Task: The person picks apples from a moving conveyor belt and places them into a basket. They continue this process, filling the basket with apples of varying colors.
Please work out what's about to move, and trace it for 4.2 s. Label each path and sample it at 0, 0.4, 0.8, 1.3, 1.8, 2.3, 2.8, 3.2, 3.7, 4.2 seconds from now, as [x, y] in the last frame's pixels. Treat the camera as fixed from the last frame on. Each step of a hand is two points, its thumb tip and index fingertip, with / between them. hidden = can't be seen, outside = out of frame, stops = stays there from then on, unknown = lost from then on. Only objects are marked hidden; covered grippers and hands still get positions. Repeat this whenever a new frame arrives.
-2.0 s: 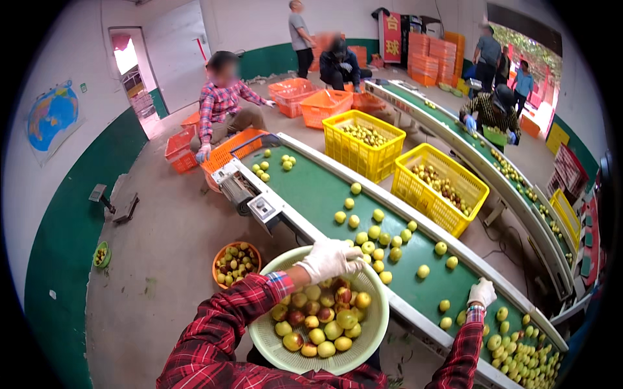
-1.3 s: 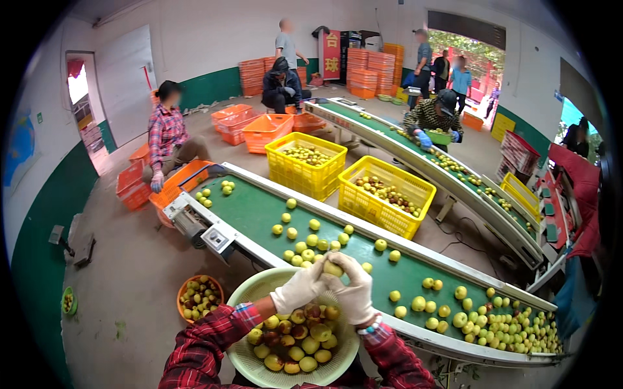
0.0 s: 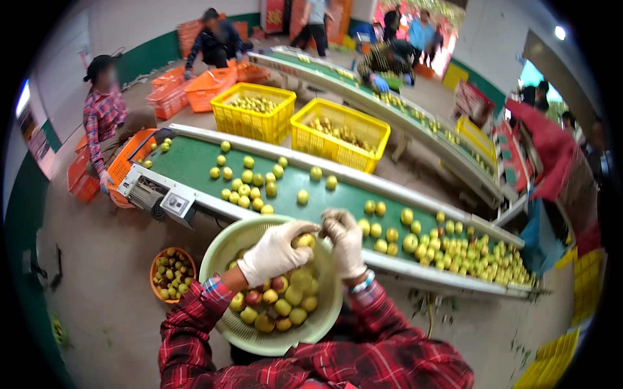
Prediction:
golden yellow apple: [305, 241] [309, 258] [314, 256] stops
large yellow apple: [411, 243] [411, 243] [401, 235] [387, 232] [258, 272] stops
large pale yellow apple: hidden hidden hidden hidden [408, 232] [396, 230] [363, 238] [309, 264] stops
left hand: [308, 248]/[314, 228] [295, 263]/[306, 259] [288, 221]/[287, 212] [289, 220]/[288, 213] [291, 220]/[290, 214] [297, 221]/[294, 215] [294, 222]/[292, 216] [295, 225]/[292, 218] [297, 222]/[295, 216] [302, 224]/[300, 217]
right hand: [326, 221]/[325, 217] [391, 296]/[388, 291] [400, 245]/[403, 235] [406, 222]/[379, 221] [360, 234]/[358, 228] [391, 231]/[399, 223] [358, 237]/[360, 228] [328, 266]/[329, 257] [390, 250]/[391, 238] [373, 237]/[375, 222]

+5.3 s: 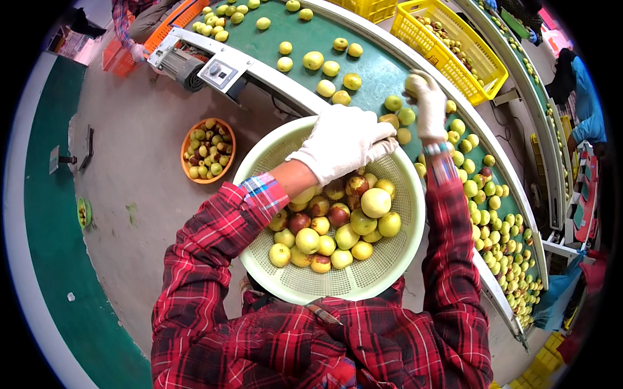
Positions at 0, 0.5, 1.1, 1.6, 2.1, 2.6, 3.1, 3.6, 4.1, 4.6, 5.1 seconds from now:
yellow-green apple: [413, 86] [393, 182] hidden hidden hidden hidden hidden hidden hidden hidden hidden
large yellow-green apple: [312, 60] [312, 60] [312, 60] [310, 52] [454, 124] [347, 177] hidden hidden hidden hidden hidden
yellow-green apple: hidden hidden hidden hidden hidden hidden [433, 113] [456, 126] hidden hidden hidden
left hand: [393, 146]/[384, 134] [392, 143]/[389, 132] [400, 150]/[388, 144] [381, 150]/[372, 143] [401, 149]/[397, 139] [388, 143]/[385, 133] [398, 150]/[386, 141] [400, 150]/[387, 145] [409, 149]/[391, 149] [400, 155]/[391, 149] [404, 156]/[396, 149]
right hand: [413, 78]/[408, 74] [432, 168]/[429, 159] [371, 81]/[368, 68] [315, 53]/[302, 50] [457, 135]/[449, 106] [435, 186]/[435, 177] [425, 118]/[426, 113] [437, 133]/[445, 109] [376, 50]/[374, 40] [335, 45]/[327, 26] [390, 48]/[386, 49]

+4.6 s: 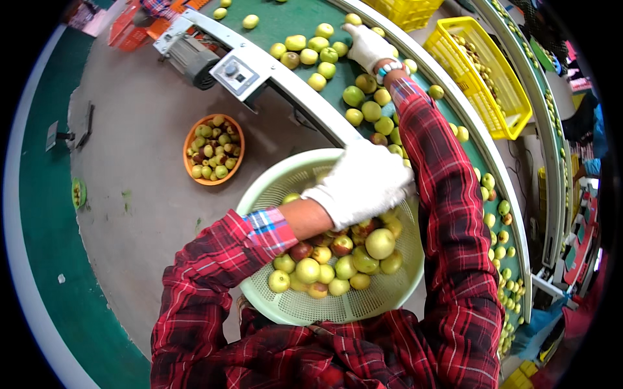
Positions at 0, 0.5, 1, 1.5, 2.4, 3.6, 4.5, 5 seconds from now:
pale green plastic basket: [331, 237] [334, 241] [337, 246] [333, 247] [339, 249] [340, 266] [346, 268] [343, 273]
green apple: hidden [420, 88] [351, 261] stops
red-orange apple: hidden hidden [422, 167] [406, 141] [367, 258] stops
red and yellow apple: hidden hidden hidden hidden hidden hidden [459, 164] [434, 223]
left hand: [404, 190]/[395, 182] [407, 194]/[400, 185] [403, 190]/[401, 175] [403, 185]/[399, 174] [406, 181]/[401, 172] [408, 196]/[406, 182] [416, 198]/[415, 184] [419, 205]/[415, 191]
right hand: [350, 48]/[342, 27] [410, 62]/[404, 61] [447, 144]/[449, 128] [399, 139]/[401, 133] [460, 142]/[464, 130] [485, 183]/[483, 173] [453, 179]/[453, 177] [389, 285]/[401, 248]

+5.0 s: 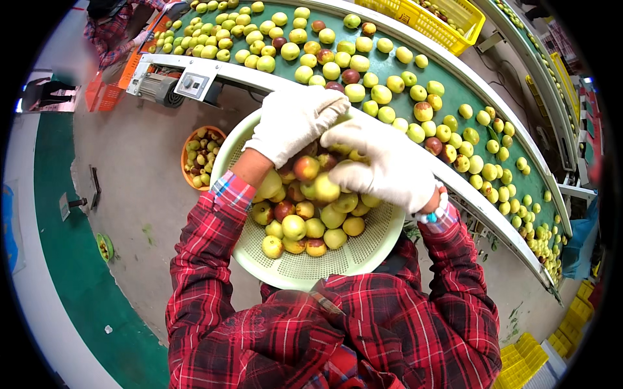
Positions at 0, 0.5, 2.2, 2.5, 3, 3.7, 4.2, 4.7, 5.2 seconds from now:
pale green plastic basket: [308, 198] [304, 192] [302, 190] [298, 187] [300, 193] [305, 193] [293, 187] [295, 185] [300, 194]
red and yellow apple: [390, 131] [358, 224] stops
dark red apple: hidden hidden hidden hidden hidden [312, 82] [312, 82] [312, 82] [285, 62]
right hand: [334, 179]/[332, 142] [319, 90]/[318, 82] [294, 19]/[286, 20] [257, 32]/[254, 33] [277, 19]/[281, 17] [305, 69]/[294, 51] [278, 9]/[267, 12] [290, 21]/[287, 21] [298, 65]/[296, 55]

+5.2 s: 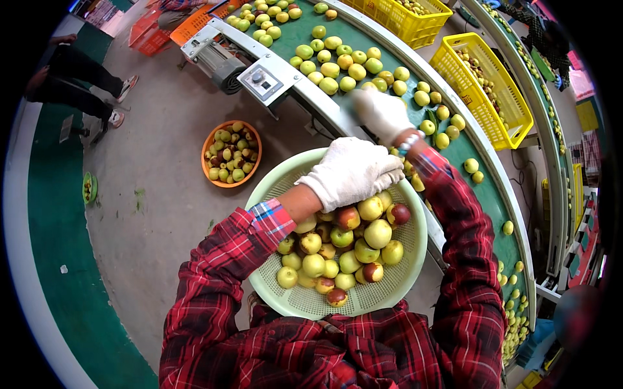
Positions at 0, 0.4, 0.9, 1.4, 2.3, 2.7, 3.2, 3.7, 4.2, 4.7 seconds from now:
pale green plastic basket: [336, 235] [336, 233] [334, 231] [338, 233] [341, 239] [339, 238] [335, 236] [344, 239] [349, 249] [353, 249]
dark red apple: [356, 107] [329, 229] hidden hidden hidden hidden hidden hidden hidden hidden
light green apple: hidden hidden hidden hidden [379, 215] [337, 269] stops
yellow apple: hidden hidden hidden hidden hidden hidden hidden [400, 90] [442, 154] [445, 177]
left hand: [399, 177]/[392, 170] [388, 167]/[385, 162] [399, 178]/[397, 170] [402, 179]/[399, 170] [398, 176]/[396, 167] [392, 174]/[387, 168] [387, 176]/[377, 169] [404, 179]/[400, 173] [405, 181]/[404, 172] [405, 181]/[406, 173]
right hand: [364, 114]/[364, 102] [370, 197]/[354, 164] [340, 65]/[333, 60] [346, 95]/[342, 93] [376, 236]/[377, 199] [375, 119]/[369, 113] [327, 53]/[324, 52] [413, 99]/[397, 73] [463, 157]/[434, 138] [453, 176]/[441, 163]

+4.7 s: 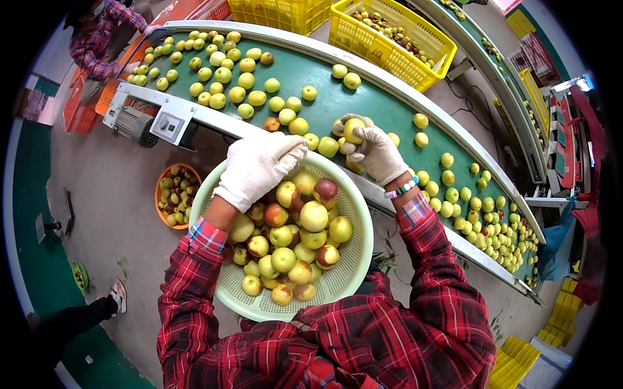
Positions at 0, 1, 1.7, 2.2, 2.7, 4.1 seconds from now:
green apple with brown spot: hidden [384, 128] [393, 74] hidden hidden hidden
right hand: [360, 125]/[345, 119] [404, 124]/[374, 121] [397, 69]/[387, 61] [325, 75]/[324, 69] [277, 96]/[268, 94] [279, 130]/[272, 127]

